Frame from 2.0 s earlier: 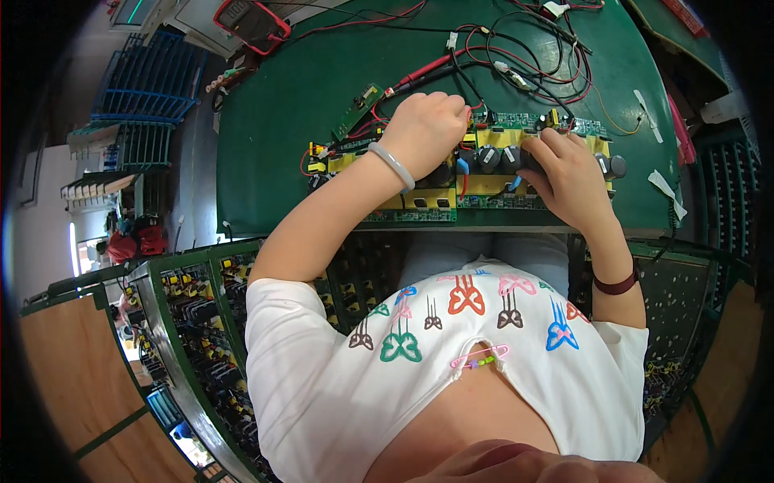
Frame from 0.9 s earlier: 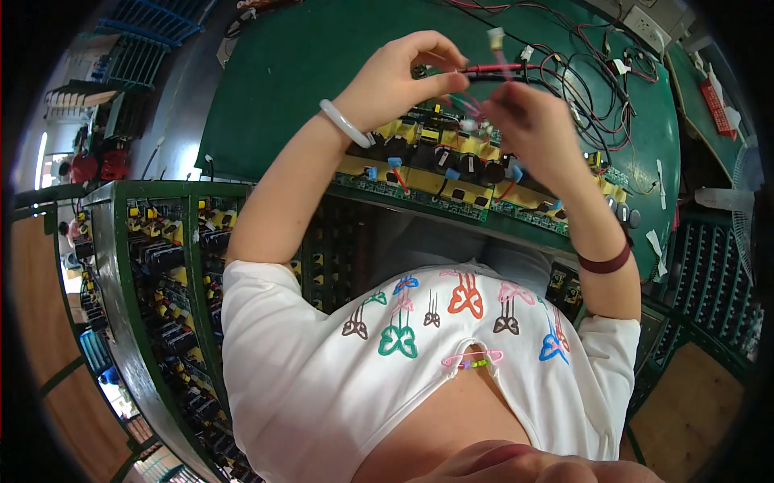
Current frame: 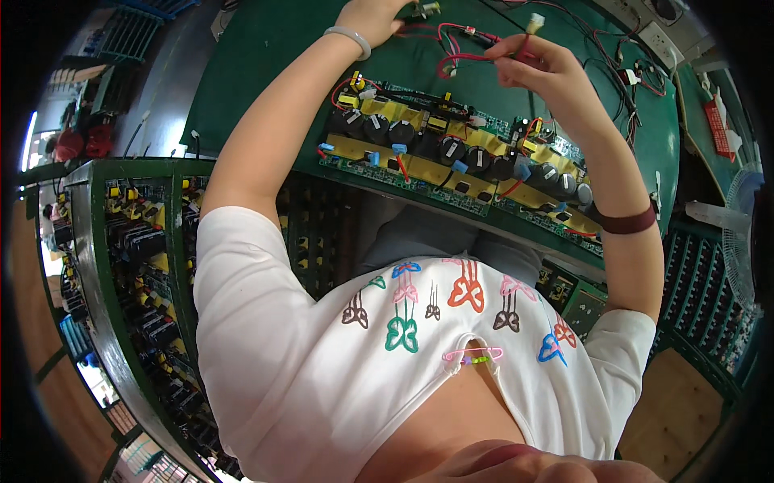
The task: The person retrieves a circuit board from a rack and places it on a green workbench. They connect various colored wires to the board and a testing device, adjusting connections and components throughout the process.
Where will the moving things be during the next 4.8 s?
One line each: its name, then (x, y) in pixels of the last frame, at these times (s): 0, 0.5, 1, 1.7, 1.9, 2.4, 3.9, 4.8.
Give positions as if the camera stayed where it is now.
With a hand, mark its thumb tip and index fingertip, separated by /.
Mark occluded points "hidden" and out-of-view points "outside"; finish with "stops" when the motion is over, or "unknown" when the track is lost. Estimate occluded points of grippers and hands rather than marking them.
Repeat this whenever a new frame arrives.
small green indicator circuit board: (420, 11) (412, 33) stops
pink wire harness with white plugs: (484, 57) (422, 64) (441, 51) (435, 77) (445, 79) (428, 77) (374, 57) (372, 60)
short black cable with white connector: hidden hidden hidden (501, 209) (501, 209) (501, 209) (540, 106) (547, 112)
short black cable with white connector: (476, 121) (446, 87) (413, 55) (313, 160) stops
left hand: (401, 24)/(411, 8) (376, 85)/(380, 85) (401, 100)/(405, 95) (349, 77)/(350, 72) (439, 81)/(453, 65) (428, 73)/(446, 63) (427, 106)/(421, 101) (430, 103)/(430, 100)
right hand: (500, 63)/(489, 56) (434, 92)/(426, 62) (434, 62)/(433, 47) (467, 119)/(442, 78) (464, 127)/(442, 87) (506, 128)/(486, 96) (510, 143)/(501, 109) (518, 143)/(504, 112)

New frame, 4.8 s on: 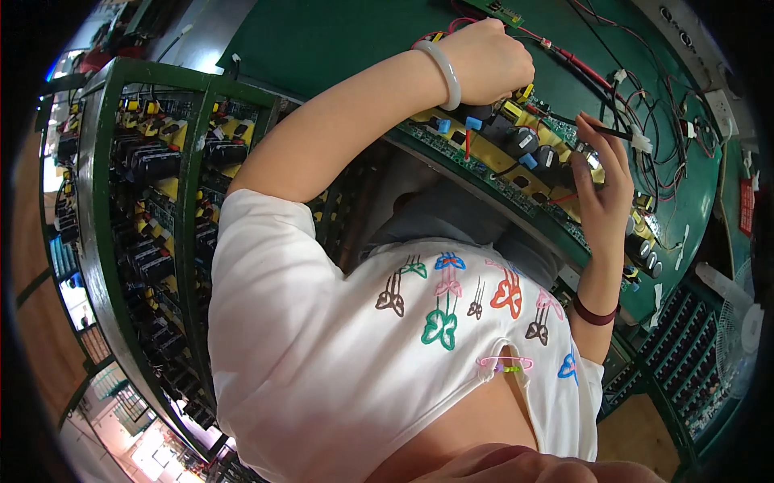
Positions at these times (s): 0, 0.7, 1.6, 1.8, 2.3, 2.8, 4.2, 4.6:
pink wire harness with white plugs: (457, 24) (460, 25) (476, 37) stops
short black cable with white connector: (617, 134) (618, 134) (578, 70) (572, 62) (580, 71) (603, 74) (621, 90) (614, 82)
power test lead with white connector: hidden hidden (648, 94) (639, 86) (616, 66) (625, 70) (638, 94) (628, 84)
left hand: (501, 85)/(502, 83) (498, 82)/(508, 80) (587, 89)/(593, 91) (586, 80)/(598, 72) (592, 86)/(606, 74) (607, 77)/(616, 69) (617, 101)/(613, 85) (610, 84)/(613, 71)
right hand: (582, 154)/(580, 119) (582, 154)/(579, 122) (629, 166)/(625, 137) (631, 109)/(624, 87) (614, 75)/(614, 64) (627, 75)/(627, 68) (646, 97)/(648, 83) (639, 88)/(641, 74)

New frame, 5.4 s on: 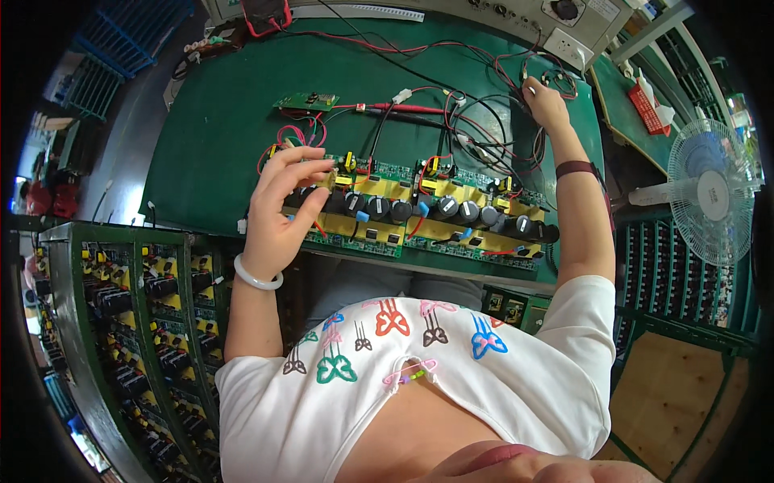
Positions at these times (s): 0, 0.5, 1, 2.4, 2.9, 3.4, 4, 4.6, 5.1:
black multimeter probe: (524, 75) (547, 116) (594, 96) (404, 276) (404, 277) (404, 278) (401, 271) (398, 264) (419, 278)
yellow jumper wire: (564, 207) (564, 207) hidden (336, 222) (339, 228) (349, 226) (355, 223) (354, 213) (360, 216)
left hand: (323, 189)/(327, 162) (367, 214)/(379, 198) (564, 262)/(577, 216) (344, 257)/(344, 254) (345, 259)/(348, 253) (348, 260)/(352, 255) (353, 260)/(354, 254) (355, 256)/(355, 250) (354, 253)/(353, 250)
right hand: (521, 89)/(525, 84) (550, 123)/(550, 119) (602, 113)/(601, 101) (382, 271)/(388, 263) (384, 268)/(387, 260) (387, 269)/(389, 261) (384, 264)/(389, 259) (384, 261)/(388, 255) (398, 267)/(405, 263)

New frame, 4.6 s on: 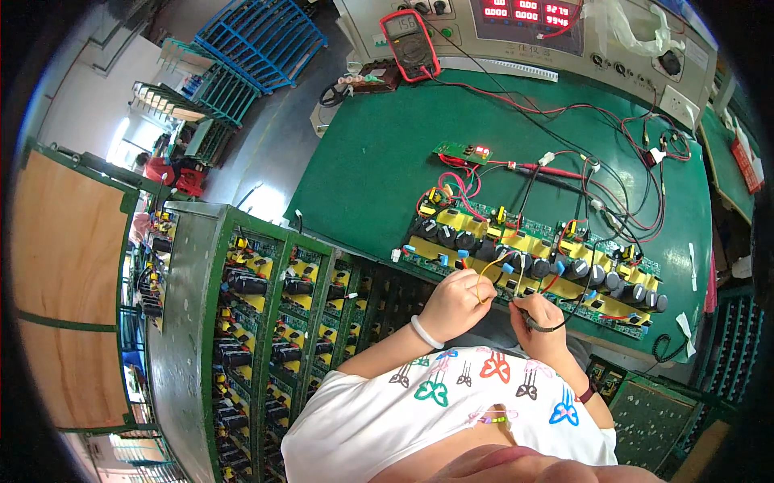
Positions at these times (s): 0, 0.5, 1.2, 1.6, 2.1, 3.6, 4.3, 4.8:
black multimeter probe: (525, 315) (540, 331) (541, 331) (540, 330) (542, 320) (583, 222) (560, 216) (560, 216)
yellow jumper wire: (493, 262) (499, 265) (503, 259) (507, 262) (516, 255) (517, 232) (503, 225) (502, 226)
left hand: (489, 301)/(490, 295) (489, 299)/(489, 295) (487, 297)/(488, 293) (491, 294)/(496, 282) (489, 297)/(507, 253) (490, 298)/(509, 261) stops
right hand: (513, 310)/(519, 305) (525, 318)/(532, 315) (527, 317)/(538, 317) (527, 316)/(535, 319) (529, 316)/(539, 315) (567, 223)/(575, 228) (545, 215)/(552, 219) (542, 216)/(549, 222)

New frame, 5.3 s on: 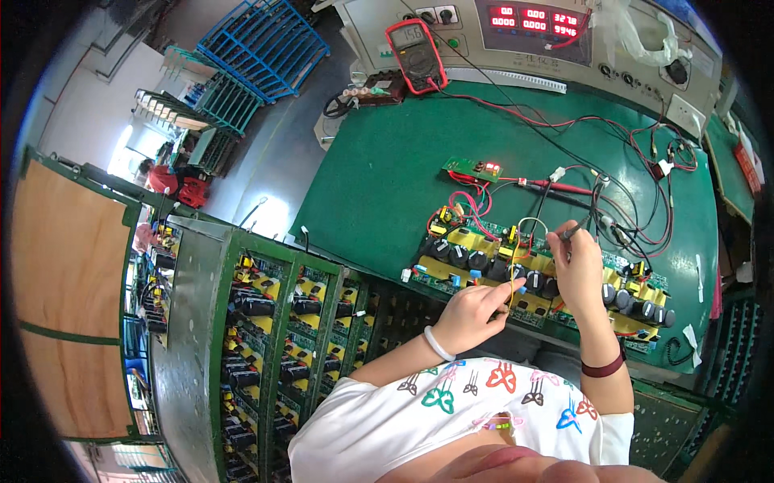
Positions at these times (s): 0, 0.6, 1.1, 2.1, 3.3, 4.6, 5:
pink wire harness with white plugs: (464, 205) (464, 205) (464, 205) (464, 205) (464, 205) (430, 202) (427, 203)
black multimeter probe: (568, 233) (671, 219) (655, 155) hidden hidden hidden hidden
yellow jumper wire: (516, 245) (556, 297) (687, 296) hidden hidden hidden hidden
short black cable with white connector: (406, 275) (406, 275) (406, 275) hidden hidden (506, 294) (496, 302)
left hand: (502, 315)/(522, 276) (519, 338)/(524, 329) (684, 315)/(683, 316) (517, 194)/(521, 170) (439, 274)/(436, 246) (500, 291)/(501, 265) (431, 270)/(422, 252)
right hand: (551, 235)/(560, 241) (660, 232)/(663, 233) (653, 169)/(660, 147) (636, 156)/(628, 130) (517, 245)/(513, 235) (438, 218)/(440, 211) (444, 223)/(440, 218)

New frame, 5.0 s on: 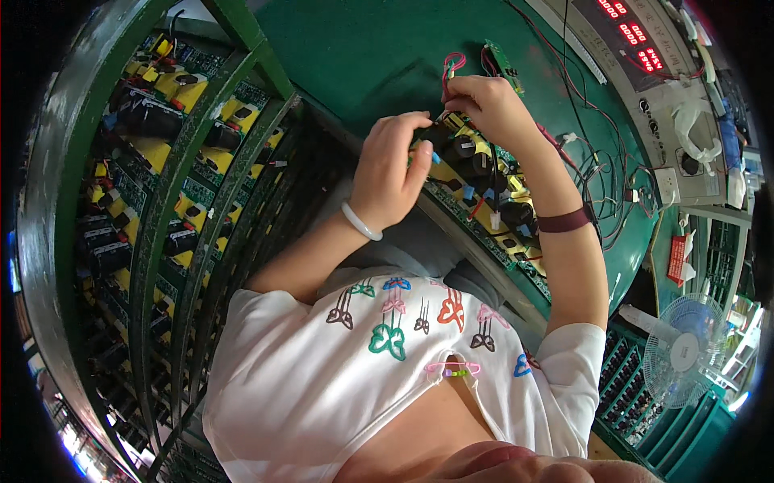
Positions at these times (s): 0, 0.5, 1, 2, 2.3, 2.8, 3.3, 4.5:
short black cable with white connector: (495, 219) (495, 219) (495, 219) (495, 219) (495, 219) (495, 219) (491, 217) (543, 75)
left hand: (428, 145)/(428, 120) (425, 136)/(428, 117) (435, 146)/(442, 126) (445, 162)/(446, 145) (445, 162)/(446, 144) (459, 187)/(482, 171) (470, 192)/(494, 192) (533, 79)/(538, 75)
right hand: (450, 102)/(448, 95) (452, 106)/(457, 97) (452, 105)/(461, 94) (457, 108)/(468, 97) (454, 110)/(464, 96) (570, 117)/(568, 113) (596, 164)/(596, 157) (576, 137)/(582, 128)

